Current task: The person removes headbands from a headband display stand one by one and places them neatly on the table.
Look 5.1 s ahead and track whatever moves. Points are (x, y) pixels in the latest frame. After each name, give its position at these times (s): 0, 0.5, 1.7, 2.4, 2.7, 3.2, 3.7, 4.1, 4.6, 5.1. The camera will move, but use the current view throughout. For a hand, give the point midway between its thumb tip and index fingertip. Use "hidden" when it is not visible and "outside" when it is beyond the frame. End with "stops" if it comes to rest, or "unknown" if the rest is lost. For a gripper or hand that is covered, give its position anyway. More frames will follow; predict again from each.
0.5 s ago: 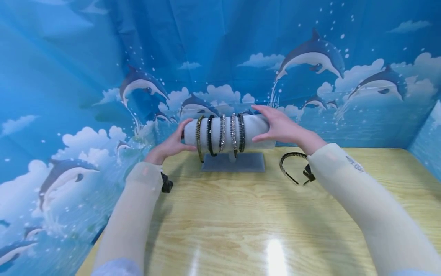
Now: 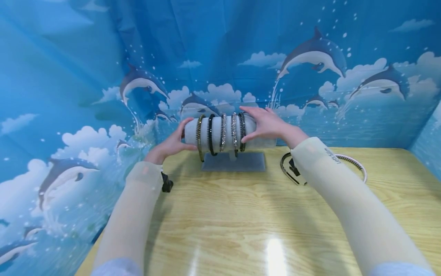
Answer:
black toothed headband: (243, 133) (242, 133) (257, 131) (272, 131) (272, 131) (272, 130) (274, 130) (277, 130) (283, 130) (293, 134)
right hand: (240, 123) (239, 126) (252, 127) (267, 125) (267, 125) (268, 126) (270, 127) (272, 126) (280, 127) (295, 131)

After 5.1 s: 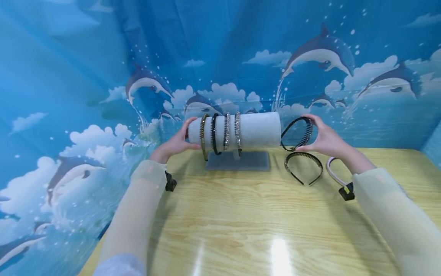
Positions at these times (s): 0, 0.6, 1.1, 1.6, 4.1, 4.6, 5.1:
black toothed headband: (298, 134) (339, 144) (371, 156) (405, 166) hidden (401, 177) (400, 177)
right hand: (300, 131) (343, 137) (370, 145) (400, 153) unknown

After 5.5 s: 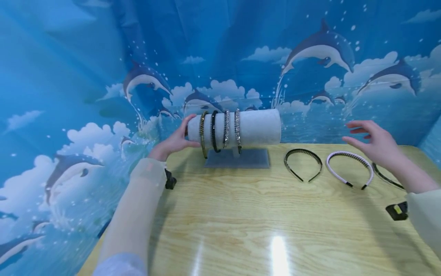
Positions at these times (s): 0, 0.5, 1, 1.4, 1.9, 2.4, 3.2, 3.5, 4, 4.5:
silver rhinestone headband: (238, 130) (238, 130) (238, 130) (238, 129) (239, 129) (240, 129) (261, 127) (272, 126) (284, 127) (290, 129)
right hand: (345, 132) (273, 120) (238, 119) (234, 122) unknown

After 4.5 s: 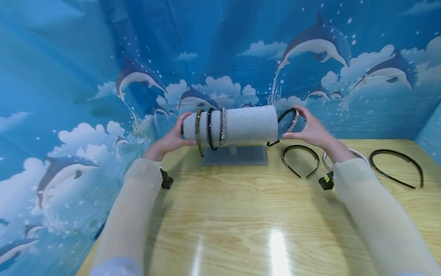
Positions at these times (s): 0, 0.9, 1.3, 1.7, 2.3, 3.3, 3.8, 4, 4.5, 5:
silver rhinestone headband: (287, 126) (292, 154) (284, 168) (274, 183) (261, 190) (261, 192) (260, 192) (257, 194) (247, 194) (245, 194)
right hand: (288, 120) (291, 144) (281, 157) (263, 173) (247, 183) (248, 175) (257, 175) (256, 176) (253, 178) (253, 175)

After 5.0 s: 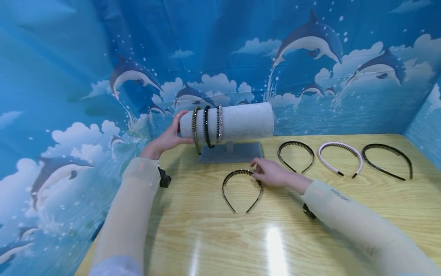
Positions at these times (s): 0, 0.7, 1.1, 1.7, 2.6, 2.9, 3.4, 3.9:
silver rhinestone headband: (220, 124) (220, 124) (220, 125) (221, 125) (243, 122) (250, 121) (266, 120) (266, 120)
right hand: (250, 171) (221, 116) (215, 116) (215, 118) (237, 118) (245, 117) (259, 115) (260, 116)

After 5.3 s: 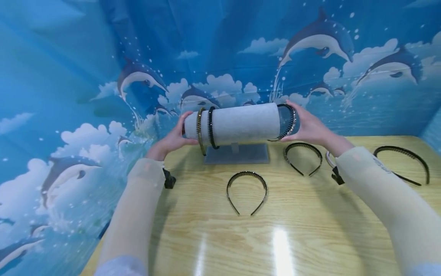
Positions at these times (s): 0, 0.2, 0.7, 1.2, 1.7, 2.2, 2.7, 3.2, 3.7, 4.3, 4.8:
silver rhinestone headband: (287, 123) (292, 123) (302, 137) (309, 154) (306, 170) (303, 187) (305, 196) (308, 198) (308, 200) (309, 202) (300, 205)
right hand: (285, 120) (292, 121) (305, 135) (310, 147) (299, 163) (289, 183) (287, 196) (287, 196) (287, 183) (291, 184) (301, 185)

